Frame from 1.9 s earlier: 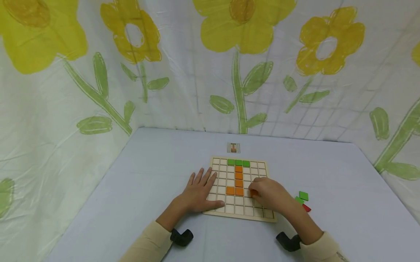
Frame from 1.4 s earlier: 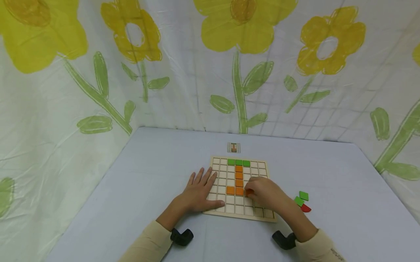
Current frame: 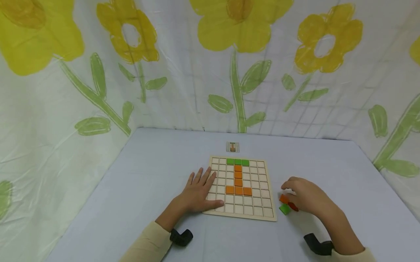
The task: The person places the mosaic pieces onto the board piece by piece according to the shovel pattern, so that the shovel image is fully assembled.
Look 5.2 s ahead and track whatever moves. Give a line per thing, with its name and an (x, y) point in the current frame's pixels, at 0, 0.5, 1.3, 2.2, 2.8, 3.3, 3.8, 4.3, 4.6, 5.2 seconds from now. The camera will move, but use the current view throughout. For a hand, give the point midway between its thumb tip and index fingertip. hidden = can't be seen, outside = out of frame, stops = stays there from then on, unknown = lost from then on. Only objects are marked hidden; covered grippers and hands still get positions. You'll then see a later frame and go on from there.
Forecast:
orange square tile: (283, 199) (283, 198) (283, 196) (277, 195) (268, 197) (258, 199) (247, 200) (240, 201) stops
right hand: (280, 195) (282, 198) (277, 200) (270, 197) (260, 199) (251, 201) (239, 203) (234, 203) (233, 204) (244, 205)

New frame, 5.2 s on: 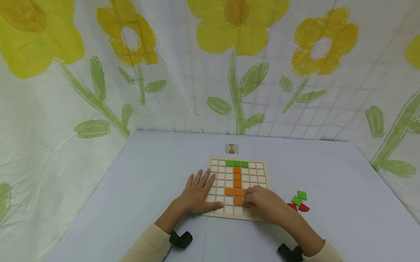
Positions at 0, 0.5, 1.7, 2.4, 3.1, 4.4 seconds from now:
green square tile: (302, 195) hidden (288, 189) (277, 191) (271, 192) (249, 198)
right hand: (243, 206) (289, 192) (283, 193) (271, 194) (265, 195) (244, 200)

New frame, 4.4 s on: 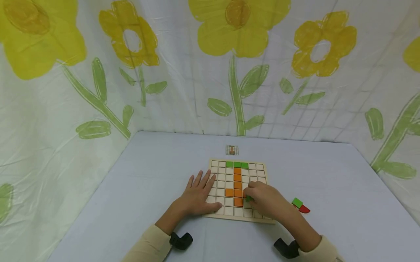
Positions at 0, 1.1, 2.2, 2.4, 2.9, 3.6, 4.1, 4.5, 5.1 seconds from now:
green square tile: (249, 199) (232, 202) stops
green square tile: (285, 212) (285, 212) (285, 212) (284, 211) (284, 210) (280, 205) (278, 202) (275, 202) (266, 203)
right hand: (244, 201) (228, 205) (235, 210) (246, 210) (280, 213) (277, 207) (275, 206) (271, 205) (261, 205)

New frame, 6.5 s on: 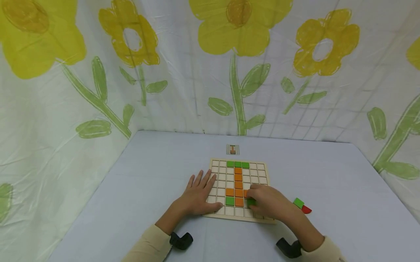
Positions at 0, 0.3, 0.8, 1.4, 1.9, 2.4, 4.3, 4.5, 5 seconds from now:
green square tile: (299, 203) (299, 203) (299, 203) (299, 203) (298, 201) (298, 199) (279, 201) (275, 203) (264, 205)
right hand: (246, 204) (244, 205) (243, 207) (253, 210) (280, 201) (295, 202) (275, 205) (271, 206) (260, 210)

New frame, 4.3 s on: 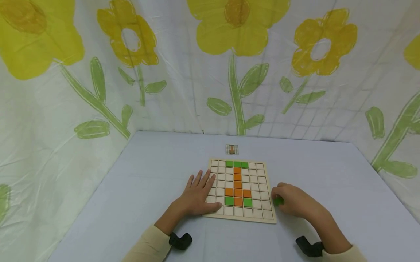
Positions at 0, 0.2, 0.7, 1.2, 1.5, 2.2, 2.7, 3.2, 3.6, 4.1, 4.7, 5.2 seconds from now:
green square tile: (278, 201) (274, 203) (264, 205) (253, 207) (247, 208) (238, 211) stops
red quarter-circle tile: (296, 211) (296, 211) (296, 211) (296, 211) (296, 211) (296, 211) (296, 211) (296, 211) (294, 209) (293, 207) (288, 205) (280, 203)
right hand: (274, 205) (270, 206) (259, 210) (250, 211) (242, 212) (234, 214) (235, 216) (242, 221) (280, 211) (291, 210) (286, 209) (277, 207)

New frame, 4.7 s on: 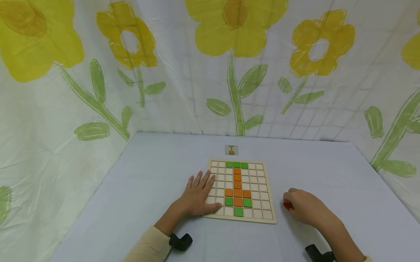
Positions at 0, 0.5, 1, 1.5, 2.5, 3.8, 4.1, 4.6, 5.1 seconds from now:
red quarter-circle tile: (288, 205) (280, 203) (270, 204) (262, 204) (243, 208) (227, 210) stops
right hand: (286, 208) (277, 207) (267, 207) (259, 208) (240, 212) (228, 216) (234, 218) (287, 204) (295, 209)

